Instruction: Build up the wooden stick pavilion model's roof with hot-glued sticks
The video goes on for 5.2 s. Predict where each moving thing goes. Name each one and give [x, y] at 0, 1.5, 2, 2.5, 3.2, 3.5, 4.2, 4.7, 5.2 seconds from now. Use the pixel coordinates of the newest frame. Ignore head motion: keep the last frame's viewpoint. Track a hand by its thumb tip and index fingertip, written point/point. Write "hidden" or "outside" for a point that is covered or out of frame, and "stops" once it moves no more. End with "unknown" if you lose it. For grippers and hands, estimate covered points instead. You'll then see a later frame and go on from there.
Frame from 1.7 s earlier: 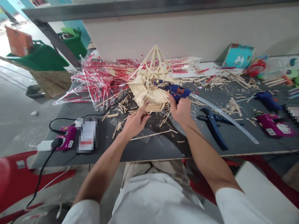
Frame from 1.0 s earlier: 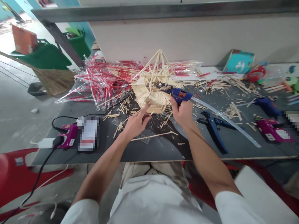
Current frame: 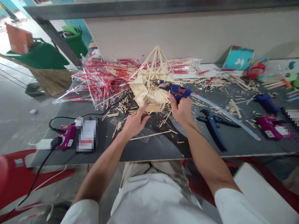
blue hot glue gun: [177, 90] [190, 87] [190, 91] [185, 97] [179, 97] [179, 98] [183, 97] [179, 100] [177, 101]
short wooden stick: hidden [152, 117] [148, 114] [147, 112] [148, 112] [148, 112] [148, 111] [140, 108] [142, 110]
left hand: [148, 116]/[149, 103] [148, 117]/[154, 116] [149, 116]/[149, 115] [149, 115]/[148, 114] [148, 116]/[150, 113] [148, 115]/[150, 113] [148, 115]/[147, 113] [139, 107]/[138, 109] [140, 108]/[140, 109]
right hand: [170, 96]/[169, 97] [180, 94]/[181, 97] [174, 101]/[187, 94] [175, 104]/[181, 104] [174, 105]/[178, 99] [175, 105]/[177, 96] [172, 104]/[181, 101] [170, 107]/[176, 109] [168, 108]/[179, 110]

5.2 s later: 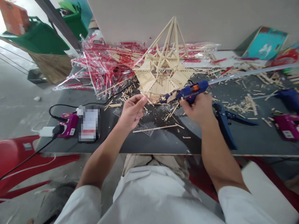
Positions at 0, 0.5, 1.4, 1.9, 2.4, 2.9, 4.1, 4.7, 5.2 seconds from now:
blue hot glue gun: [189, 92] [189, 92] [192, 91] [224, 75] [220, 86] [212, 95] hidden hidden hidden
short wooden stick: [148, 100] [148, 100] [149, 100] [146, 96] [149, 99] [163, 87] [170, 74] [167, 73] [172, 72]
left hand: [147, 98]/[145, 100] [148, 98]/[145, 101] [147, 97]/[146, 100] [146, 97]/[144, 99] [151, 98]/[146, 96] [165, 90]/[161, 86] [171, 80]/[163, 71] [171, 84]/[165, 75] [172, 78]/[176, 71]
right hand: [177, 100]/[190, 103] [178, 100]/[187, 101] [181, 100]/[189, 102] [206, 87]/[213, 85] [210, 93]/[219, 96] [207, 96]/[218, 97] [172, 74]/[175, 79] [177, 73]/[165, 78] [181, 72]/[173, 75]

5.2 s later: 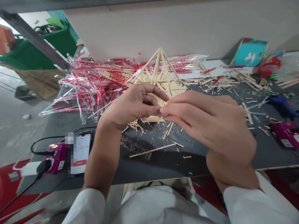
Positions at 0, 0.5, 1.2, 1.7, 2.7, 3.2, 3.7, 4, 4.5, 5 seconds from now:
short wooden stick: [164, 106] [165, 109] [158, 94] [155, 92] [154, 93] [157, 92] [161, 92] stops
left hand: [165, 112]/[168, 102] [163, 108]/[165, 96] [134, 73]/[132, 75] [137, 74]/[133, 78] [139, 75]/[137, 80] [153, 95]/[154, 92] [154, 96]/[157, 92] [153, 98]/[155, 91] [151, 95]/[157, 91] [152, 94]/[156, 92]
right hand: [173, 111]/[165, 113] [167, 110]/[171, 110] [168, 97]/[159, 99] [160, 93]/[156, 96] [158, 94]/[153, 96] [161, 90]/[155, 87] [159, 90]/[154, 80] stops

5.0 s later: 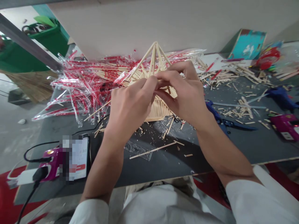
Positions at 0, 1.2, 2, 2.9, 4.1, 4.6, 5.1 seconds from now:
short wooden stick: [160, 88] [158, 89] [163, 90] [163, 89] [155, 90] stops
left hand: [149, 93]/[153, 90] [152, 94]/[153, 86] [159, 92]/[159, 90] [162, 91]/[159, 92] [144, 88]/[145, 89] [148, 88]/[145, 90] [151, 95]/[144, 89]
right hand: [158, 88]/[151, 78] [160, 88]/[149, 78] [172, 99]/[171, 83] [167, 96]/[165, 91] [159, 89]/[152, 90] [159, 91]/[151, 90] [160, 93]/[158, 85]

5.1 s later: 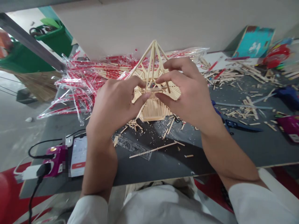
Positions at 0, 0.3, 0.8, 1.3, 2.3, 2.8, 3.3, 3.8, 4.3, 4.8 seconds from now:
short wooden stick: [154, 91] [155, 90] [154, 89] [154, 89] [161, 90] [161, 90] [160, 88] [154, 90] stops
left hand: [150, 94]/[144, 88] [150, 93]/[144, 90] [148, 90]/[148, 93] [133, 84]/[137, 87] [159, 90]/[157, 89] [160, 92]/[159, 85] [154, 87]/[152, 85] [130, 87]/[128, 91] [139, 87]/[134, 100] [141, 88]/[135, 101]
right hand: [159, 92]/[156, 84] [158, 90]/[152, 87] [158, 90]/[152, 88] [162, 89]/[155, 84] [165, 95]/[164, 90] [165, 94]/[164, 90] [174, 98]/[174, 84] [177, 98]/[175, 101] [168, 93]/[168, 86] [169, 93]/[166, 84]

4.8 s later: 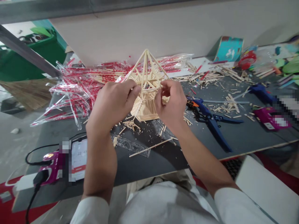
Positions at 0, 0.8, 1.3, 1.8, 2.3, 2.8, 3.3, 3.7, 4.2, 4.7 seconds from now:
left hand: [138, 89]/[133, 100] [138, 90]/[134, 100] [144, 86]/[144, 87] [149, 92]/[148, 91] [154, 94]/[151, 89] [153, 93]/[154, 91] [153, 93]/[154, 92] [156, 95]/[155, 86] [134, 90]/[136, 89] [139, 90]/[141, 91]
right hand: [162, 92]/[159, 85] [159, 92]/[162, 83] [184, 90]/[177, 89] [181, 101]/[182, 101] [188, 98]/[183, 105] [182, 99]/[179, 105] [181, 100]/[179, 105] [180, 100]/[179, 106] [177, 101]/[177, 100] [146, 93]/[145, 87]

